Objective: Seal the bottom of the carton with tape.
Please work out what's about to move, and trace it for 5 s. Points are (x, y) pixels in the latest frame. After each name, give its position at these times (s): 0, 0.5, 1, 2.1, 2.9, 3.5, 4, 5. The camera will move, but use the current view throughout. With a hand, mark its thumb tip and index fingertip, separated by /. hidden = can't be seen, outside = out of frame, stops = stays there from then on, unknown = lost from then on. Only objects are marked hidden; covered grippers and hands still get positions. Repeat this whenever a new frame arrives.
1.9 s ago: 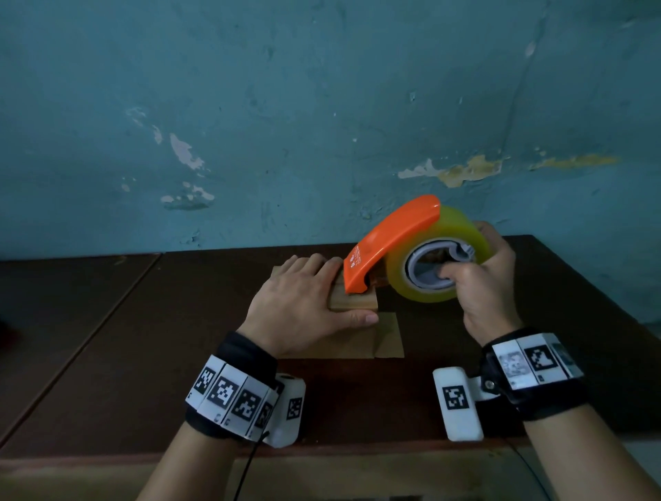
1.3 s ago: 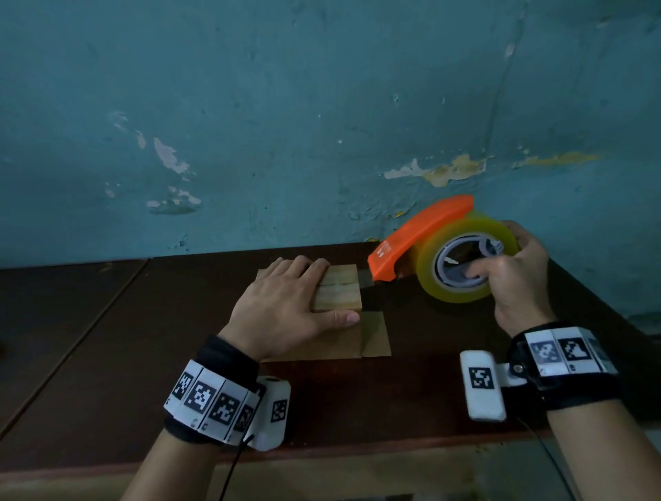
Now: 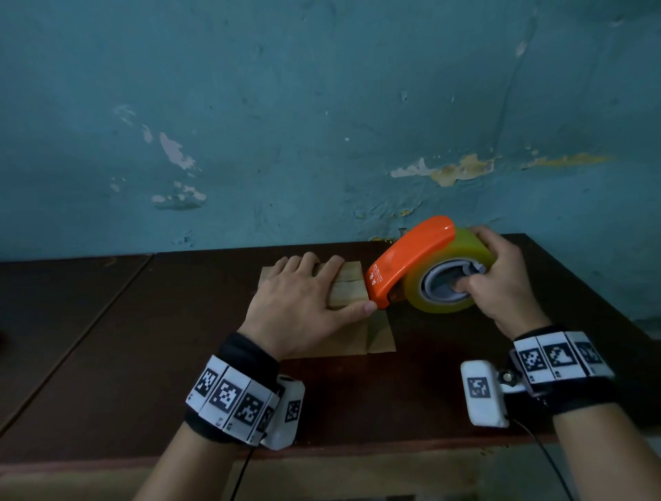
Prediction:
small brown cardboard carton: (324, 307) (314, 307) (304, 309) (301, 309) stops
orange tape dispenser with tape roll: (437, 265) (427, 265) (460, 258) (422, 277) (419, 267) (454, 263) (428, 275) (441, 283)
left hand: (371, 304)/(341, 257) (370, 308)/(345, 245) (356, 306)/(340, 248) (355, 305)/(340, 245) (353, 309)/(341, 247) stops
right hand: (450, 286)/(451, 243) (443, 285)/(441, 246) (477, 284)/(479, 239) (452, 287)/(440, 258) (446, 280)/(445, 251) (453, 283)/(480, 247) (434, 324)/(435, 271) (355, 269)/(343, 277)

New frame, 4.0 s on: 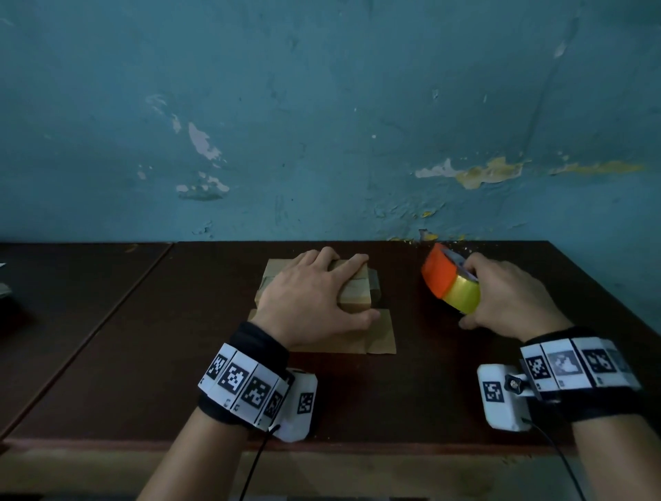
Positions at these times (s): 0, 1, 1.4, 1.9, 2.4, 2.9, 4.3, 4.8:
orange tape dispenser with tape roll: (453, 279) (470, 288) stops
right hand: (457, 329)/(460, 275) (380, 268)/(367, 276) (371, 268)/(367, 278) (378, 282)/(385, 269) (388, 287)/(395, 269) (378, 291)/(386, 279) (371, 295)/(368, 283) (367, 293)/(365, 285)

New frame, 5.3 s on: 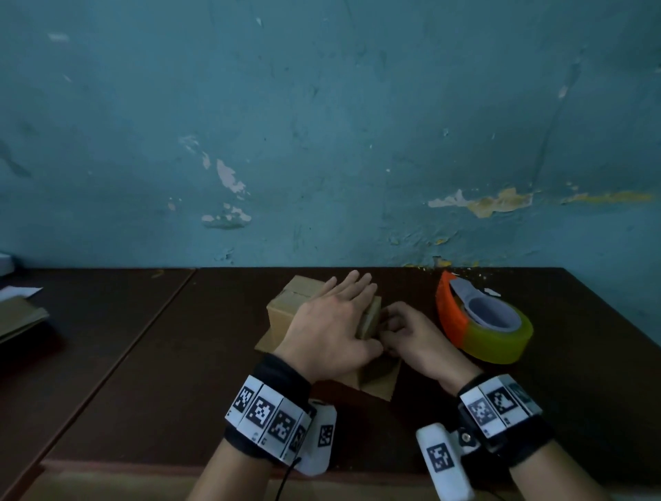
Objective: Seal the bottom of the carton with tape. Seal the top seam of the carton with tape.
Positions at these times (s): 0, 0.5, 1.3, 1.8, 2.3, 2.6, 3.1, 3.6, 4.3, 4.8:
small brown cardboard carton: (323, 329) (309, 319) (338, 330) (357, 324) (369, 335) stops
orange tape dispenser with tape roll: (483, 318) (483, 318) (467, 319) (480, 278) (454, 278) (445, 285) (448, 291) (467, 290) (482, 291) (486, 284)
strip of clear tape: hidden hidden hidden hidden hidden hidden hidden (335, 286) (354, 289) (355, 281)
left hand: (381, 341)/(379, 276) (359, 317)/(322, 274) (351, 320)/(335, 264) (355, 289)/(347, 262) (353, 250)/(371, 270) (356, 261)/(373, 283) (358, 280)/(358, 286) (298, 276)/(298, 280) (315, 273)/(307, 274) (322, 258)/(307, 258)
right hand: (378, 332)/(374, 317) (425, 293)/(421, 283) (442, 336)/(466, 326) (515, 260)/(502, 275) (495, 252)/(459, 268) (483, 259)/(450, 261) (474, 261)/(458, 280) (486, 261)/(473, 279) (494, 267)/(502, 289) (502, 263)/(500, 281)

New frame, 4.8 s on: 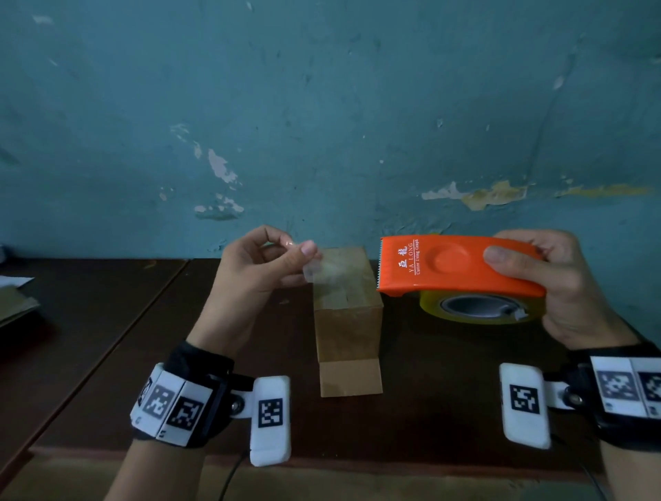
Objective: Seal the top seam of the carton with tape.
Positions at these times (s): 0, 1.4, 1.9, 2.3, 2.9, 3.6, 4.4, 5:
orange tape dispenser with tape roll: (468, 276) (476, 292) (501, 294) (516, 294) (517, 297) (530, 297) (490, 330) (471, 345)
strip of clear tape: (342, 273) (329, 280) (349, 281) (370, 279) (394, 289) (403, 308) (425, 324) (402, 307)
left hand: (309, 249)/(295, 249) (282, 256)/(263, 262) (295, 243)/(275, 248) (330, 248)/(308, 249) (386, 279)/(358, 276) (400, 285)/(369, 277) (407, 291)/(381, 280) (392, 281)/(367, 271)
right hand: (487, 255)/(486, 274) (484, 273)/(494, 285) (493, 278)/(510, 292) (487, 272)/(523, 290) (481, 260)/(524, 290) (512, 250)/(547, 282) (446, 335)/(485, 321) (454, 266)/(465, 285)

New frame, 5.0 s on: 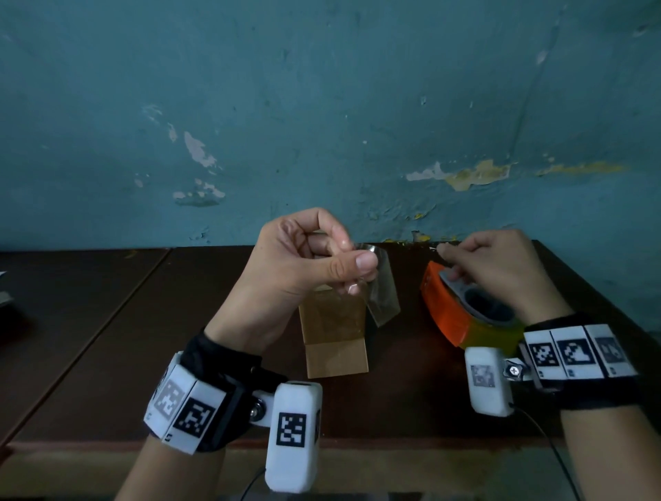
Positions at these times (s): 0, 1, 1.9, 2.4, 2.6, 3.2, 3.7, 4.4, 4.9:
small brown cardboard carton: (334, 322) (334, 322) (334, 322) (334, 322) (334, 322) (334, 322) (334, 322) (334, 322) (322, 279)
strip of clear tape: (381, 286) (373, 274) (341, 270) (338, 279) (337, 283) (335, 282) (331, 293) (332, 298) (336, 278)
left hand: (370, 259)/(346, 251) (339, 260)/(320, 249) (283, 261)/(274, 259) (289, 273)/(266, 231) (289, 276)/(273, 255) (286, 277)/(268, 261) (287, 289)/(274, 277) (295, 300)/(279, 298) (281, 296)/(271, 304)
right hand: (437, 245)/(448, 264) (399, 259)/(393, 254) (389, 263)/(397, 276) (379, 268)/(390, 285) (379, 274)/(389, 289) (376, 268)/(388, 287) (368, 282)/(380, 297) (368, 295)/(377, 312) (371, 292)/(378, 305)

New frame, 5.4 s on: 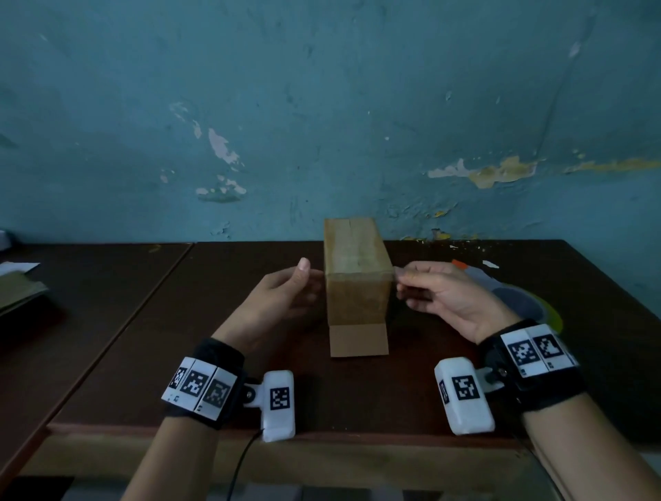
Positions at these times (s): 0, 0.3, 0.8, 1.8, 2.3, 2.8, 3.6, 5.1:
strip of clear tape: (359, 275) (357, 276) (358, 290) stops
left hand: (307, 262)/(323, 275) (314, 262)/(314, 232) (320, 284)/(338, 258) (339, 267)/(345, 253) (352, 288)/(348, 255) (347, 300)/(347, 256) (335, 296)/(343, 262) (348, 306)/(346, 264)
right hand: (396, 274)/(394, 282) (392, 277)/(396, 287) (389, 294)/(390, 299) (385, 265)/(378, 251) (383, 292)/(379, 269) (381, 296)/(378, 269) (391, 269)/(377, 269) (383, 304)/(377, 271)

